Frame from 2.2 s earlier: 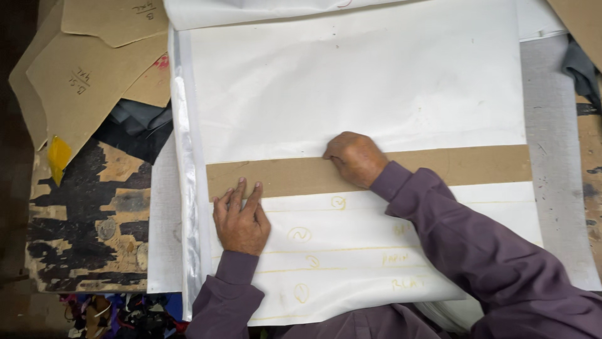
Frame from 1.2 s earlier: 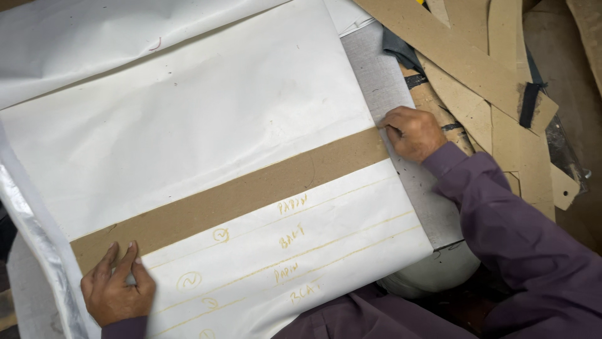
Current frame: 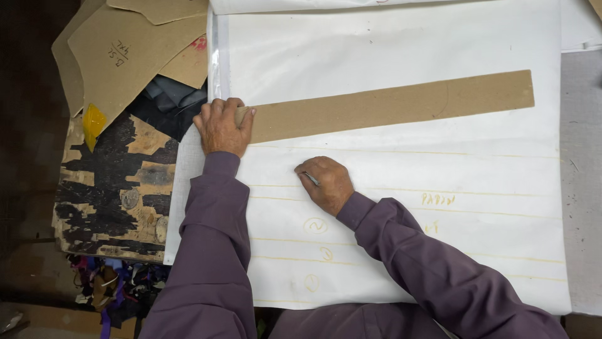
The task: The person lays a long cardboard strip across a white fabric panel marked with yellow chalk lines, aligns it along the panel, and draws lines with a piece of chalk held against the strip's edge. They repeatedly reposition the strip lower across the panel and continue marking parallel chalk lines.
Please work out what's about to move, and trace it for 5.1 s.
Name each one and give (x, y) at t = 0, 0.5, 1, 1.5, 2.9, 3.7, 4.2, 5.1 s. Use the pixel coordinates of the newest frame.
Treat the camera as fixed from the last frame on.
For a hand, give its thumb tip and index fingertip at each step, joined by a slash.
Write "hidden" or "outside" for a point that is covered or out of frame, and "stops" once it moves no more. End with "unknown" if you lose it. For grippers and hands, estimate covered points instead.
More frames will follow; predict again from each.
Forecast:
long brown cardboard strip: (381, 107) (383, 107) (383, 108) (386, 109) (381, 113) (355, 118) (363, 122) (376, 120)
small yellow chalk piece: (300, 171) (297, 175) (330, 149) (488, 151) hidden hidden hidden hidden
left hand: (255, 108)/(243, 105) (256, 111)/(246, 109) (260, 114)/(244, 109) (248, 107)/(239, 104) (254, 116)/(258, 106) (232, 153)/(211, 131) (238, 148)/(224, 125) (234, 139)/(209, 109)
right hand: (301, 175)/(299, 172) (299, 179)/(298, 174) (332, 154)/(330, 150) (516, 118)/(480, 128) (532, 89)/(547, 87) (514, 102)/(531, 100) (512, 150)/(539, 135) (516, 142)/(542, 131)

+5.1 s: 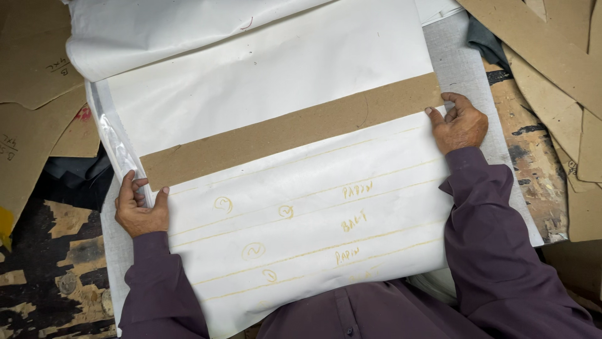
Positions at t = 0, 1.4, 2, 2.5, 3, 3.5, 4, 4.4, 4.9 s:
long brown cardboard strip: (294, 129) (282, 128) (278, 133) (278, 128) (285, 128) (290, 127) (294, 128) (311, 123) (305, 130)
left hand: (168, 187)/(132, 166) (160, 183)/(153, 168) (154, 184)/(148, 171) (157, 181)/(151, 170) (160, 180)/(155, 170) (174, 177)/(160, 173) (185, 171)/(211, 147) (192, 159)/(224, 147) (188, 169)/(209, 144)
right hand: (425, 110)/(443, 95) (426, 106)/(438, 93) (432, 105)/(437, 98) (431, 105)/(436, 97) (435, 103)/(440, 96) (437, 101)/(443, 94) (305, 142)/(307, 121) (310, 149)/(293, 149) (193, 181)/(181, 181)

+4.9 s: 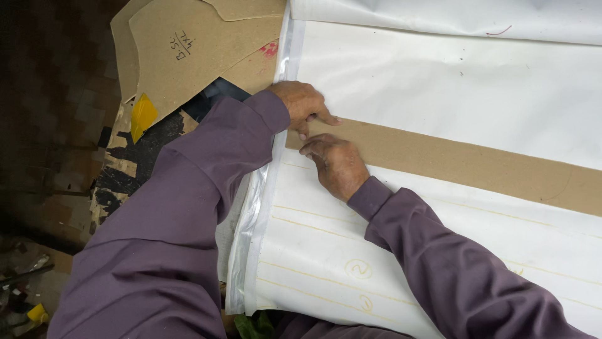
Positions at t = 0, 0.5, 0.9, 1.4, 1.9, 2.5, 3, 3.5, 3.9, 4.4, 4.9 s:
long brown cardboard strip: (451, 163) (453, 162) (454, 162) (451, 161) (457, 163) (407, 156) (413, 159) (442, 162) (443, 161) (447, 159) (452, 165)
small yellow chalk piece: (304, 153) (293, 152) (293, 151) (284, 149) (354, 166) (510, 201) outside (443, 189) (427, 185) (418, 184) (373, 175)
left hand: (305, 138)/(336, 124) (312, 124)/(340, 125) (312, 132)/(339, 127) (310, 132)/(339, 124) (296, 141)/(331, 126) (271, 135)/(299, 122) (271, 137)/(298, 121) (286, 137)/(317, 123) (288, 140)/(319, 126) (290, 142)/(324, 126) (294, 142)/(328, 126)
right hand: (312, 156)/(301, 151) (301, 158)/(290, 151) (297, 156)/(293, 150) (294, 154)/(283, 151) (366, 170)/(356, 168) (518, 205)/(511, 202) outside (445, 195)/(445, 190) (434, 188)/(431, 184) (423, 186)/(421, 184) (378, 178)/(375, 176)

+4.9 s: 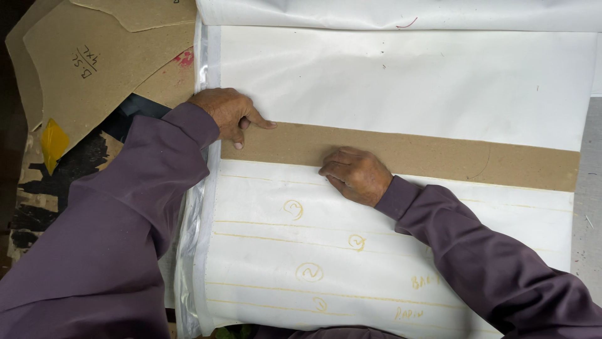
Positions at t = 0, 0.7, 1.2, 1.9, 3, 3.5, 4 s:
small yellow chalk piece: (322, 173) (306, 179) (294, 184) (395, 174) (375, 183) stops
left hand: (238, 150)/(272, 130) (251, 137)/(272, 129) (238, 151)/(271, 130) (241, 154)/(270, 128) (336, 206)/(323, 134) stops
right hand: (326, 175)/(323, 174) (232, 162)/(225, 159) (299, 192)/(295, 184) (398, 172)/(394, 165) (378, 186)/(380, 180) (378, 190)/(379, 187) (380, 190)/(383, 190)

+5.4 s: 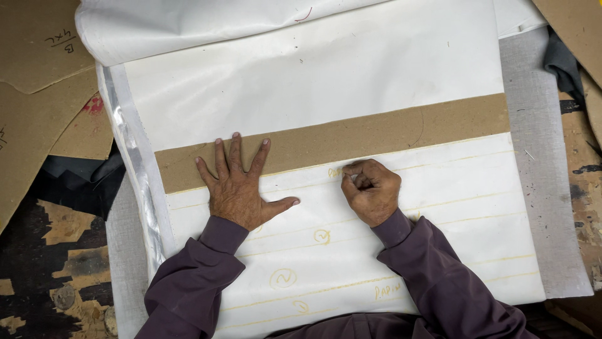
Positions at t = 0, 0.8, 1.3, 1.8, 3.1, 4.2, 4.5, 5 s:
small yellow chalk piece: (344, 171) (340, 174) (350, 171) (356, 173) (300, 191) (299, 187) (293, 174) (409, 137)
right hand: (347, 176)/(350, 174) (343, 178)/(347, 177) (351, 173)/(355, 176) (356, 175)/(361, 175) (307, 200)/(299, 183) (303, 184)/(301, 180) (297, 174)/(294, 169) (423, 139)/(422, 129)

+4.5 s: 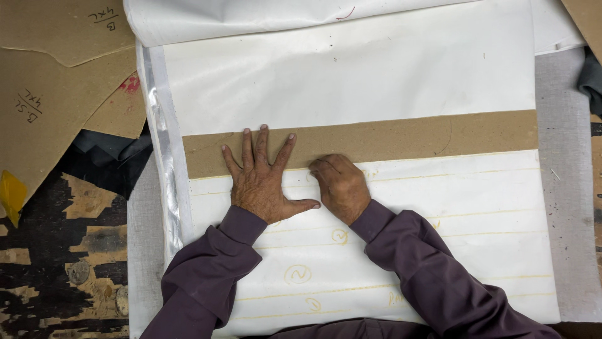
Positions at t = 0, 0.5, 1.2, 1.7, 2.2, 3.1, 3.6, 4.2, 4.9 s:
long brown cardboard strip: (359, 141) (362, 143) (369, 150) outside outside outside stops
small yellow chalk piece: (312, 172) (432, 146) hidden hidden hidden hidden hidden hidden hidden
white fabric panel with yellow lines: (364, 169) (364, 169) (364, 169) (364, 169) (364, 169) (349, 165) (342, 206) (334, 238) (343, 240)
left hand: (317, 208)/(292, 136) (317, 205)/(287, 133) (301, 193)/(269, 124) (293, 192)/(259, 124) (294, 193)/(261, 129) (176, 225)/(153, 230) (160, 268)/(159, 263) (193, 272)/(180, 262) (255, 150)/(237, 118)
right hand: (316, 173)/(314, 167) (445, 148)/(446, 139) (446, 146)/(467, 112) (577, 169)/(601, 174) outside (522, 222)/(517, 232) (528, 275)/(523, 281) (513, 314)/(521, 319) (466, 133)/(508, 90)

